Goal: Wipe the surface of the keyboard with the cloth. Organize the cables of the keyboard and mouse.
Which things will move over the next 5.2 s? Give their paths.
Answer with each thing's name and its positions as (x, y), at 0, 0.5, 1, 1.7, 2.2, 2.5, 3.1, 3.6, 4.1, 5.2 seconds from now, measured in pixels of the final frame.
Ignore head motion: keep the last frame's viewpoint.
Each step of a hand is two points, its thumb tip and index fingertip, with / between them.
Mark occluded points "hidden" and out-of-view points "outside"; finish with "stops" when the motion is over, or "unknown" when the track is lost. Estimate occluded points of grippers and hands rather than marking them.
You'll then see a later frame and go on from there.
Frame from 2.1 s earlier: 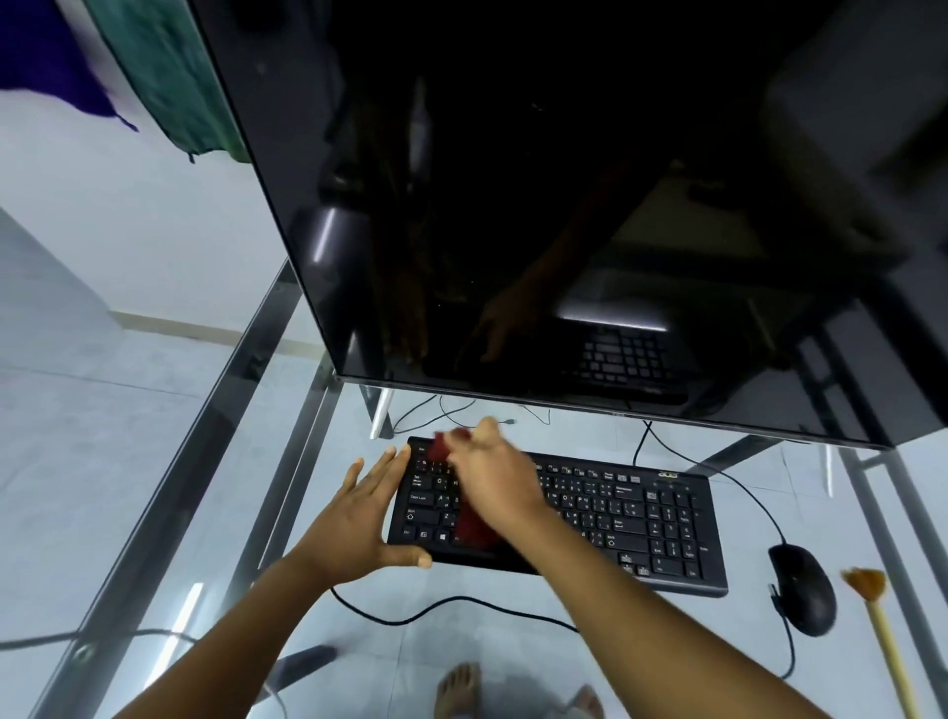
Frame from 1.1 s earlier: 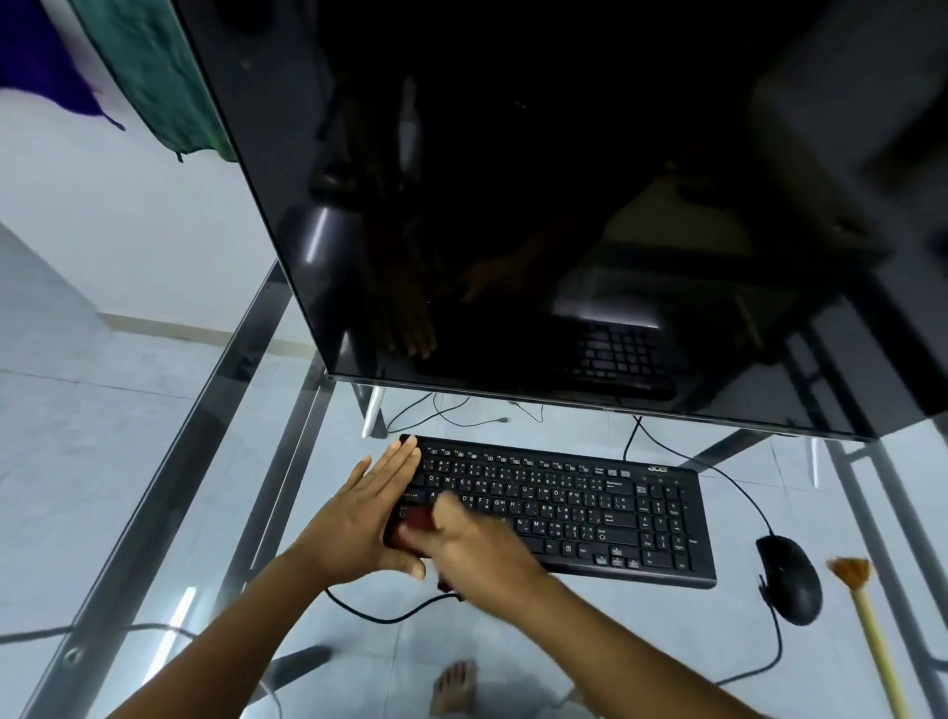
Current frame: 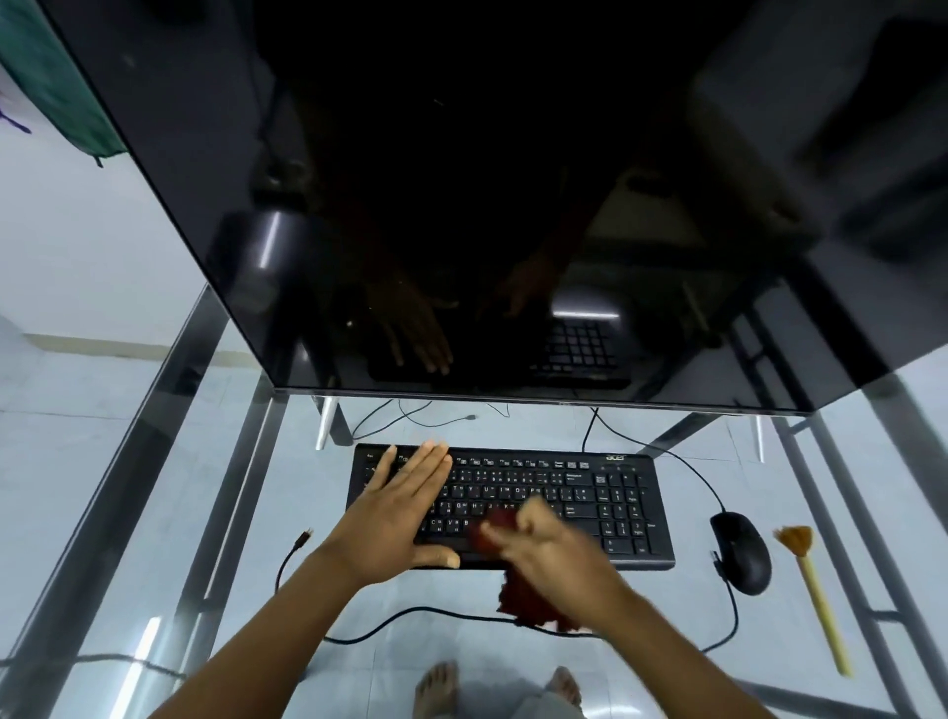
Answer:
black keyboard: (507, 497) (507, 507) (497, 504) (546, 507) (551, 514) (586, 509) (586, 509) (586, 509) (549, 509) (503, 449)
dark red cloth: (518, 578) (525, 506) (504, 476) (546, 488) (575, 497) (679, 526) (927, 594) (906, 594) (887, 595) (887, 595)
left hand: (465, 556)/(448, 451) (465, 557)/(450, 453) (487, 567)/(469, 448) (559, 552)/(535, 461) (559, 555)/(534, 464) (576, 546)/(550, 460) (789, 537)/(741, 463) (742, 519)/(714, 456) (488, 531)/(399, 470) (388, 487)/(347, 439)
right hand: (482, 568)/(485, 533) (526, 455)/(528, 450) (491, 499)/(494, 478) unknown

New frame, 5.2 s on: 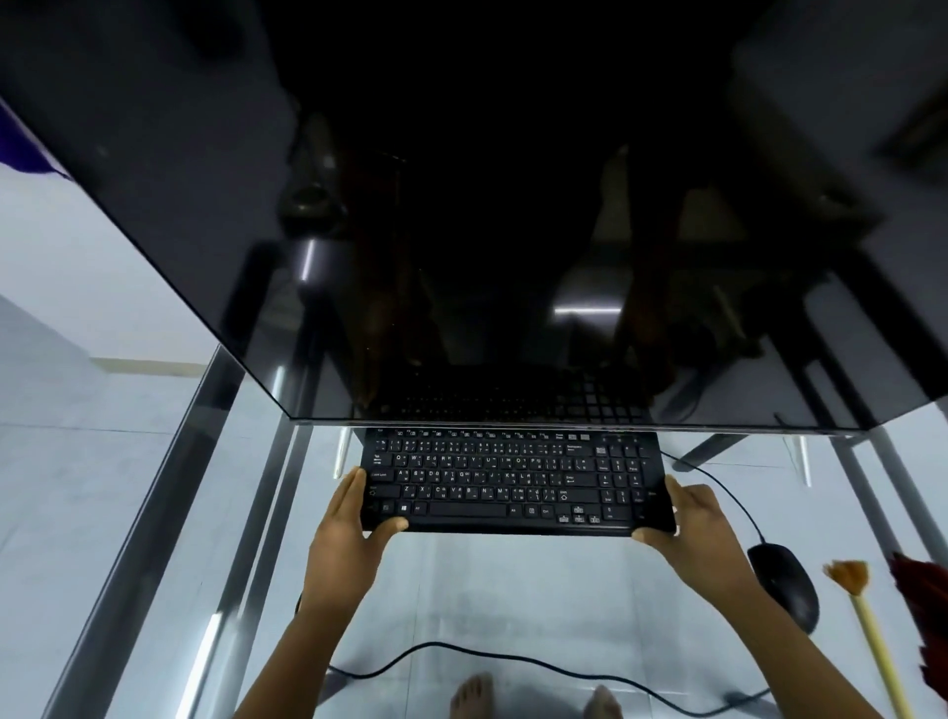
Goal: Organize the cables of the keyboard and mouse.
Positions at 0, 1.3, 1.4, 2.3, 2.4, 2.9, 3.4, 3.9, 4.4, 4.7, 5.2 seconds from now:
black computer mouse: (787, 586) (761, 559) (764, 567) (761, 469) (758, 460) (769, 454) (769, 467) stops
black USB cable: (489, 654) (489, 654) (489, 654) (489, 654) (489, 654) (489, 654) (489, 654) (465, 698) outside hidden hidden
left hand: (402, 518)/(361, 468) (518, 510)/(490, 471) (557, 513)/(532, 469) (574, 506)/(547, 465) (573, 504)/(546, 464) (554, 502)/(527, 459) (365, 563)/(345, 533) (335, 524)/(339, 509) (701, 316)/(684, 384) unknown
right hand: (637, 536)/(658, 492) (754, 585)/(769, 550) (767, 613)/(775, 577) (773, 506)/(774, 466) (771, 491)/(774, 451) (739, 507)/(752, 469) (501, 525)/(477, 493) (422, 511)/(418, 470) (656, 345)/(683, 450) outside outside

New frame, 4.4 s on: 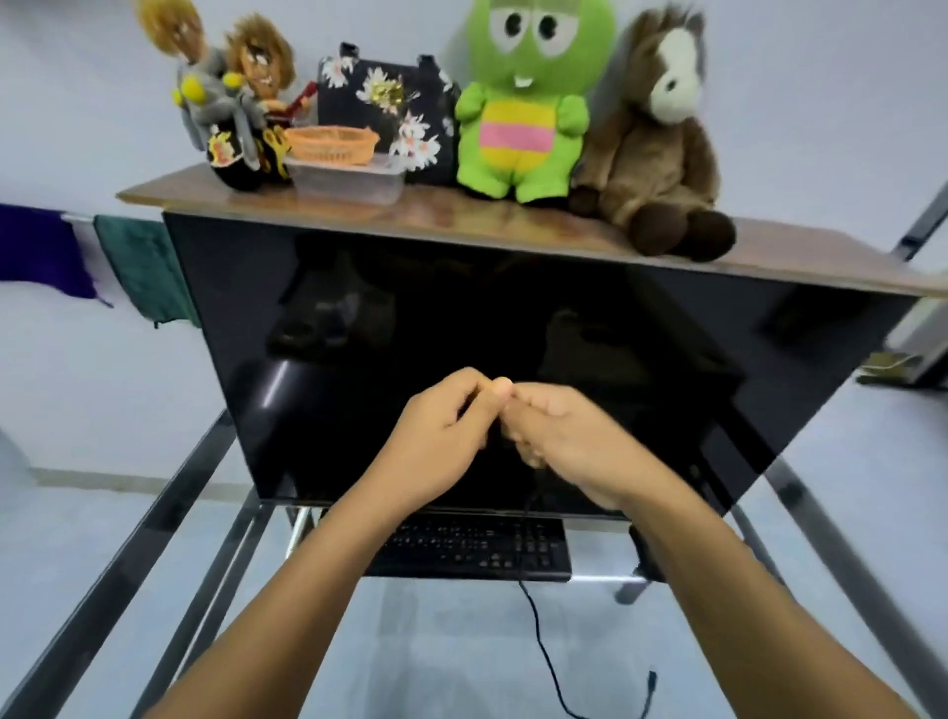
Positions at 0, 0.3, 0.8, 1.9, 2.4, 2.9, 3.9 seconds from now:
black USB cable: (526, 590) (588, 315) (565, 330) (559, 354) (588, 394) (567, 381) (610, 550)
left hand: (507, 383)/(507, 419) (566, 304)/(571, 347) (550, 221)/(534, 245) (547, 276)/(592, 292) (595, 337)/(610, 428) (555, 335)/(576, 400) (590, 540)/(599, 554)
right hand: (492, 398)/(494, 438) (618, 313)/(597, 335) (594, 344)/(572, 364) (579, 345)/(571, 378) (595, 351)/(598, 347) (582, 388)/(559, 379) (636, 551)/(627, 551)

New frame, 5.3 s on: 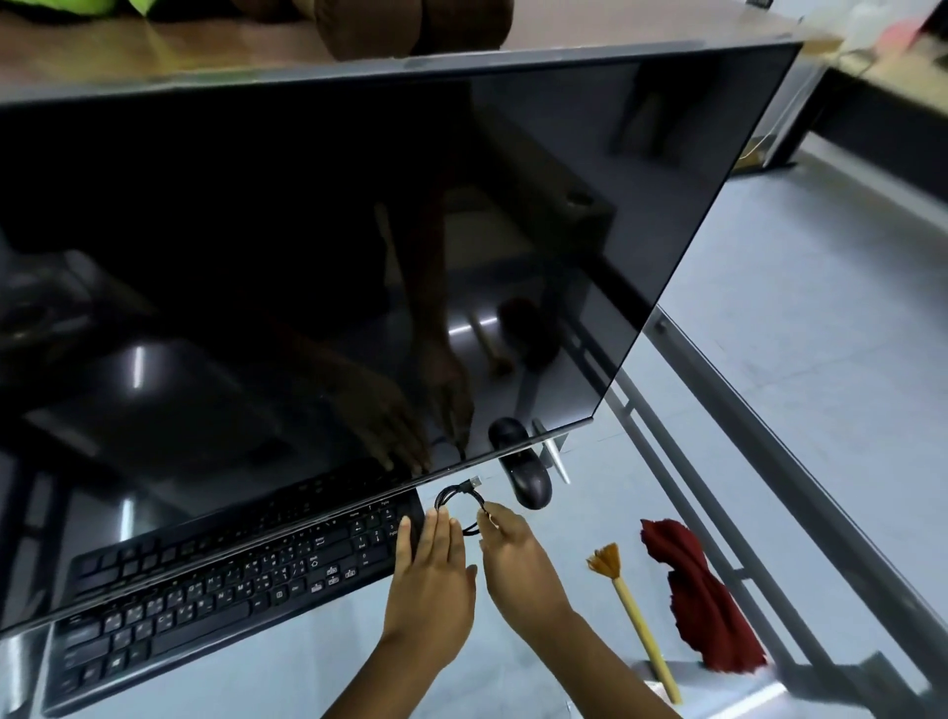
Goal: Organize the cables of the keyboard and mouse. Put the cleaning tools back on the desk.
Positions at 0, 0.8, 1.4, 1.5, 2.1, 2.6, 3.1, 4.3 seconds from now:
dark red cloth: (702, 597) (702, 597) (701, 612) (703, 612) (940, 377) outside outside (623, 21)
small yellow brush: (637, 621) (637, 621) (667, 650) (665, 637) (855, 451) outside outside (603, 12)
left hand: (468, 575)/(446, 550) (501, 558)/(479, 506) (638, 583)/(618, 582) (640, 571)/(626, 579) (784, 398)/(777, 421) outside outside (554, 27)/(530, 78)
right hand: (481, 596)/(478, 542) (544, 529)/(539, 485) (680, 564)/(691, 566) (683, 560)/(690, 571) (894, 316)/(891, 309) outside outside (614, 11)/(613, 0)

